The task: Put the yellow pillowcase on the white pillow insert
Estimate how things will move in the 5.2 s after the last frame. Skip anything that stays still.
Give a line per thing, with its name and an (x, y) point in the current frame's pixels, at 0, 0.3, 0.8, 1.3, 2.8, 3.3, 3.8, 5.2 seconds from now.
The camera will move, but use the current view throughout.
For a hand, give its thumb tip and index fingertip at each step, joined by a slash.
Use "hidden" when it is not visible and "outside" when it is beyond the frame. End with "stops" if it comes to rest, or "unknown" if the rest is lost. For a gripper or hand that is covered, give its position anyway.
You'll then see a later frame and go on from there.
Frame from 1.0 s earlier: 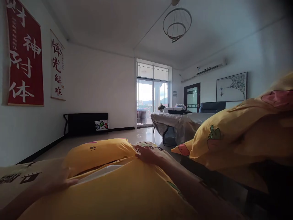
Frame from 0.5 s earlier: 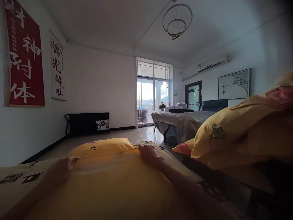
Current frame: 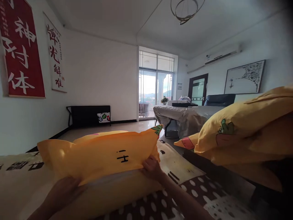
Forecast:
yellow pillowcase: (105, 171) (111, 177) (109, 174) (103, 210) (108, 211) (110, 216) (107, 213) (103, 210)
white pillow insert: (112, 178) (112, 171) (112, 161) (105, 167) (108, 171) (110, 182) (110, 174) (106, 183)
right hand: (140, 166)/(145, 167) (140, 184)/(144, 181) (141, 162)/(146, 157) (136, 163)/(143, 162) (125, 174)/(133, 181) (128, 184)/(133, 191) (125, 173)/(129, 178) (129, 199)/(140, 198)

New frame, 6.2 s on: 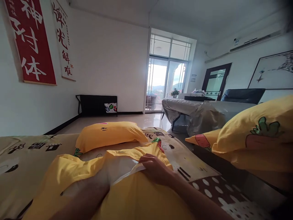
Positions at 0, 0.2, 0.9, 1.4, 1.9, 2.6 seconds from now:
yellow pillowcase: (126, 196) (122, 194) (115, 193) (100, 199) (111, 215) (121, 203)
white pillow insert: (114, 170) (109, 171) (120, 164) (126, 166) (142, 173) (58, 204)
right hand: (137, 168)/(138, 173) (128, 171)/(133, 178) (132, 169)/(136, 173) (106, 199)/(110, 191) (118, 197)/(115, 190) (146, 173)/(143, 161)

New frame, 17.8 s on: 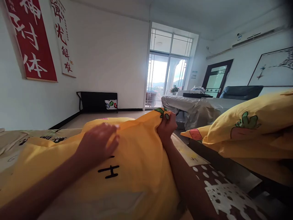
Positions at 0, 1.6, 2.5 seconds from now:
yellow pillowcase: (101, 171) (85, 165) (97, 162)
white pillow insert: (110, 205) (93, 210) (77, 216)
right hand: (166, 116)/(164, 114) (163, 111)/(165, 118) (137, 137)/(137, 131)

